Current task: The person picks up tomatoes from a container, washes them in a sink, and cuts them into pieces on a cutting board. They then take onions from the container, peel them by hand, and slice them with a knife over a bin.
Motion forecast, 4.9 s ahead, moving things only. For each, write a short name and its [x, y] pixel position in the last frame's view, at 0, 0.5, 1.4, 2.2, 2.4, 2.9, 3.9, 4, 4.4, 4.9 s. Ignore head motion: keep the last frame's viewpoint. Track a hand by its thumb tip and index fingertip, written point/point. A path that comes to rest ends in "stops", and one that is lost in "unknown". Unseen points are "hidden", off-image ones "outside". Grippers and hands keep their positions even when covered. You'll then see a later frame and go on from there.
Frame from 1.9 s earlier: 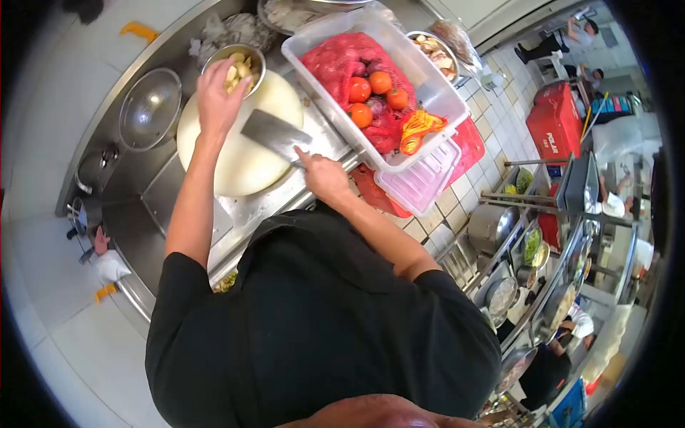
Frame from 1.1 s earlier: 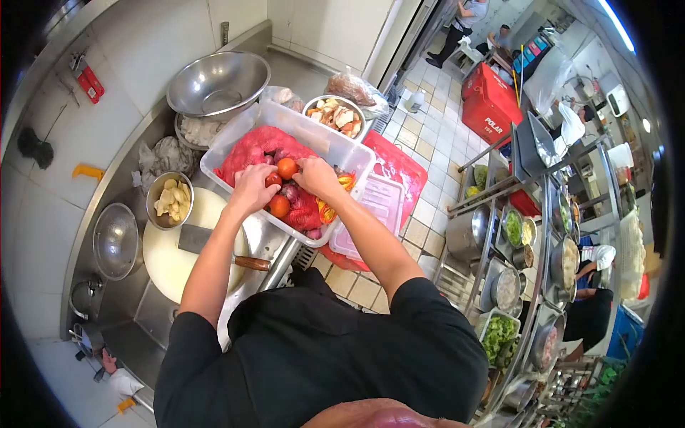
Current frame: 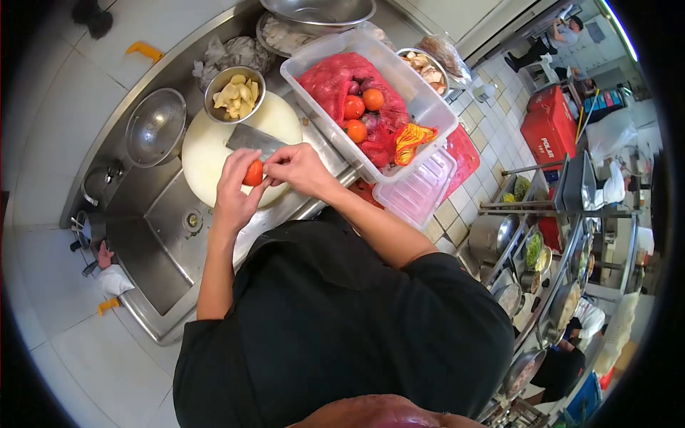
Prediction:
small red tomato: [253, 172] [131, 213] hidden [226, 210] [151, 228] [231, 216] hidden hidden hidden hidden
small red tomato: [355, 131] [355, 131] [342, 158] [213, 183] [135, 205] [227, 184] [225, 184] [225, 184] [225, 183] [217, 201]
large red tomato: [353, 107] [353, 107] [353, 107] [353, 107] [353, 107] [349, 107] [301, 161] [288, 165] [249, 194] [233, 210]
left hand: [268, 181]/[258, 153] [115, 209]/[121, 196] [355, 178]/[352, 134] [221, 183]/[204, 168] [113, 216]/[130, 187] [219, 187]/[219, 166] [314, 178]/[296, 149] [301, 184]/[283, 155] [260, 211]/[240, 182] [247, 226]/[231, 199]
right hand: [266, 167]/[265, 171] [228, 219]/[212, 214] [352, 164]/[351, 143] [273, 170]/[272, 169] [226, 236]/[214, 229] [349, 120]/[347, 90] [313, 169]/[307, 141] [299, 173]/[289, 149] [261, 193]/[256, 180] [244, 215]/[248, 210]

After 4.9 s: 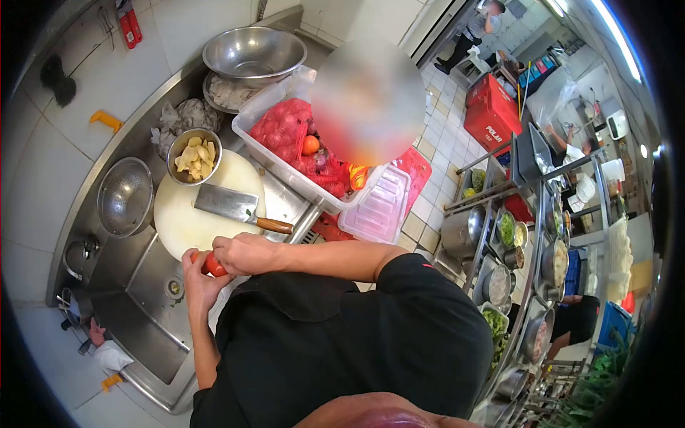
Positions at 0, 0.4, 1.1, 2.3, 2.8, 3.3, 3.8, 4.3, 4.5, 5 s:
small red tomato: [198, 259] [183, 263] [189, 262] [175, 219] [192, 193] stops
large red tomato: [216, 263] [201, 268] [205, 277] [193, 225] [200, 215] stops
orange-red tomato: [309, 144] [309, 144] [309, 144] [328, 133] [281, 179] [254, 201] [140, 321] [191, 292] [190, 302] [139, 295]
left hand: [232, 275]/[211, 254] [219, 278]/[195, 258] [222, 289]/[204, 265] [204, 232]/[183, 216] [281, 202]/[260, 167] [269, 210]/[256, 183] [154, 312]/[125, 313] [128, 285]/[129, 278] [93, 263]/[94, 261] [90, 245]/[91, 244]
right hand: [227, 265]/[230, 260] [209, 263]/[206, 260] [207, 252]/[209, 253] [336, 120]/[321, 123] [294, 160]/[278, 167] [266, 193]/[264, 194] [210, 311]/[218, 310] [174, 283]/[176, 292] [175, 292]/[177, 298] [126, 287]/[131, 292]

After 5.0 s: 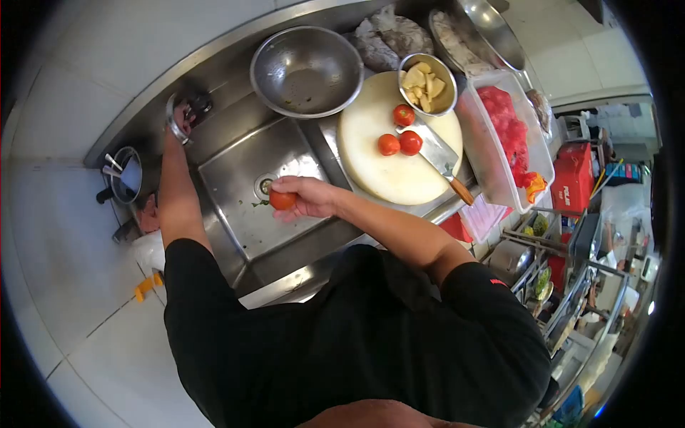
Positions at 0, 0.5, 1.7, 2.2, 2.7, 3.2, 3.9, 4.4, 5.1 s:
cleaver with wooden handle: [440, 157] [440, 157] [440, 157] [440, 157] [440, 157] [440, 157] [435, 152] [445, 168] [458, 176]
small red tomato: [389, 144] [389, 144] [374, 131] [217, 178] [238, 195] [297, 173] [395, 142] stops
small red tomato: [404, 116] [404, 116] [405, 116] [260, 155] hidden hidden [413, 140] stops
large red tomato: [410, 142] [410, 142] [403, 138] [278, 173] [234, 167] [401, 146] [404, 172] stops
orange-red tomato: [283, 198] [216, 161] [391, 113] [210, 159] [223, 179] [387, 126] [399, 121] stops
left hand: [186, 104]/[187, 103] [199, 151]/[205, 144] [393, 124]/[401, 110] [206, 158]/[210, 149] [228, 174]/[225, 166] [394, 144]/[396, 126] [178, 104]/[183, 107] [182, 109]/[180, 101] [376, 209]/[371, 196]
right hand: [275, 183]/[272, 191] [205, 145]/[198, 147] [399, 114]/[400, 116] [264, 144]/[252, 154] [232, 178]/[232, 149] [391, 153]/[409, 137] [448, 177]/[449, 167] [459, 201]/[467, 195] [464, 213]/[474, 207]

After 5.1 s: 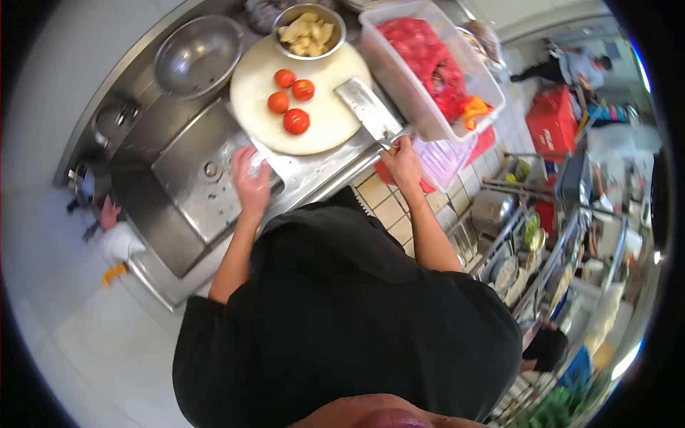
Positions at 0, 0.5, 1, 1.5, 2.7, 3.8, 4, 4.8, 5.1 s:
cleaver with wooden handle: [372, 116] [374, 128] [357, 129] [351, 89] [346, 92] stops
large red tomato: [296, 121] [294, 117] [289, 124] [278, 113] stops
small red tomato: hidden hidden hidden hidden [513, 145] [244, 116] [211, 140] [163, 164] [152, 144]
small red tomato: hidden hidden hidden hidden [508, 159] [271, 120] [237, 140] [179, 164] [163, 148]
left hand: [265, 162]/[256, 150] [298, 129]/[292, 109] [294, 135]/[285, 117] [281, 130]/[269, 110] [444, 174]/[450, 170] [260, 152]/[256, 153] [228, 271]/[224, 268] [121, 116]/[120, 113] [120, 114]/[125, 116]
right hand: [383, 152]/[396, 145] [389, 159]/[386, 158] [383, 165]/[380, 153] [383, 122]/[382, 107] [518, 168]/[521, 155] [273, 106]/[246, 97] [236, 117]/[207, 123] [166, 154]/[159, 154] [151, 137]/[152, 135]

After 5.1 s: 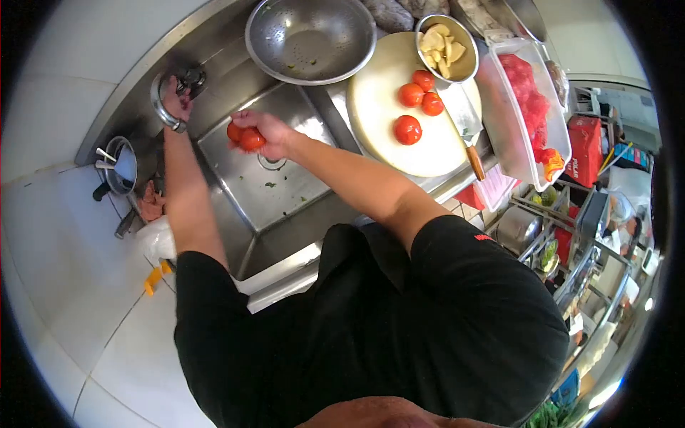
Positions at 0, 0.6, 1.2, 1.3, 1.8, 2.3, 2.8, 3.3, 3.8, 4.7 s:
cleaver with wooden handle: [463, 120] [463, 120] [463, 120] [463, 120] [455, 123] [475, 129] [460, 163] [462, 166] [471, 173] [456, 160]
small red tomato: [236, 132] hidden hidden hidden [461, 126] stops
small red tomato: [252, 139] [223, 137] [366, 145] [414, 145] [438, 153] [439, 150] [449, 156] [447, 156] [453, 162] [439, 156]
left hand: [175, 80]/[180, 84] [200, 133]/[206, 123] [172, 80]/[178, 86] [170, 81]/[175, 80] [376, 157]/[369, 139] [444, 158]/[439, 142] [450, 162]/[445, 141] [443, 164]/[446, 153] [450, 172]/[454, 158] [437, 162]/[437, 153]
right hand: [236, 122]/[233, 118] [203, 119]/[204, 117] [366, 160]/[362, 133] [409, 157]/[413, 133] [461, 146]/[467, 134] [498, 175]/[500, 157] [488, 200]/[480, 187] [485, 196]/[485, 191] [495, 210]/[497, 209] [481, 190]/[481, 187]

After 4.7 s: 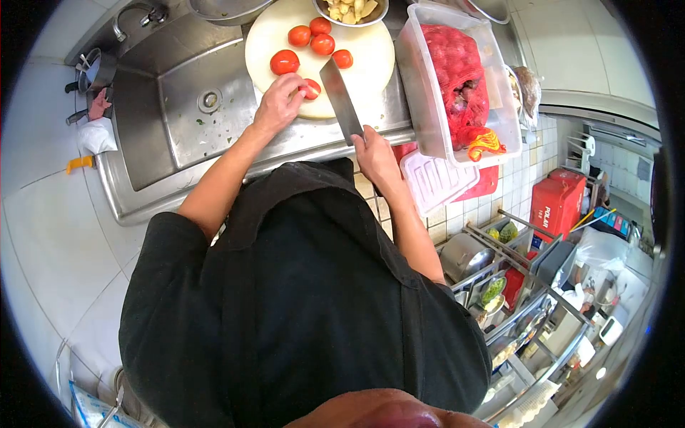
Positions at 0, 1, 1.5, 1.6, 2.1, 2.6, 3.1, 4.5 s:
cleaver with wooden handle: [342, 107] [328, 109] [332, 107] [326, 100] [326, 109] [379, 104] [368, 110] [376, 117]
small red tomato: [308, 89] [328, 84] [331, 84] [332, 84] [329, 82] [346, 78] [348, 85] [352, 83]
left hand: [304, 93]/[305, 84] [311, 99]/[308, 92] [318, 99]/[315, 93] [317, 102]/[313, 96] [313, 102]/[308, 95] [347, 90]/[348, 78] [344, 96]/[348, 87] [357, 105]/[359, 80]
right hand: [356, 135]/[363, 136] [349, 149]/[357, 150] [352, 147]/[360, 149] [345, 133]/[352, 138] [346, 146]/[353, 147] [387, 142]/[394, 146] [378, 146]/[385, 149] [379, 143]/[379, 152]

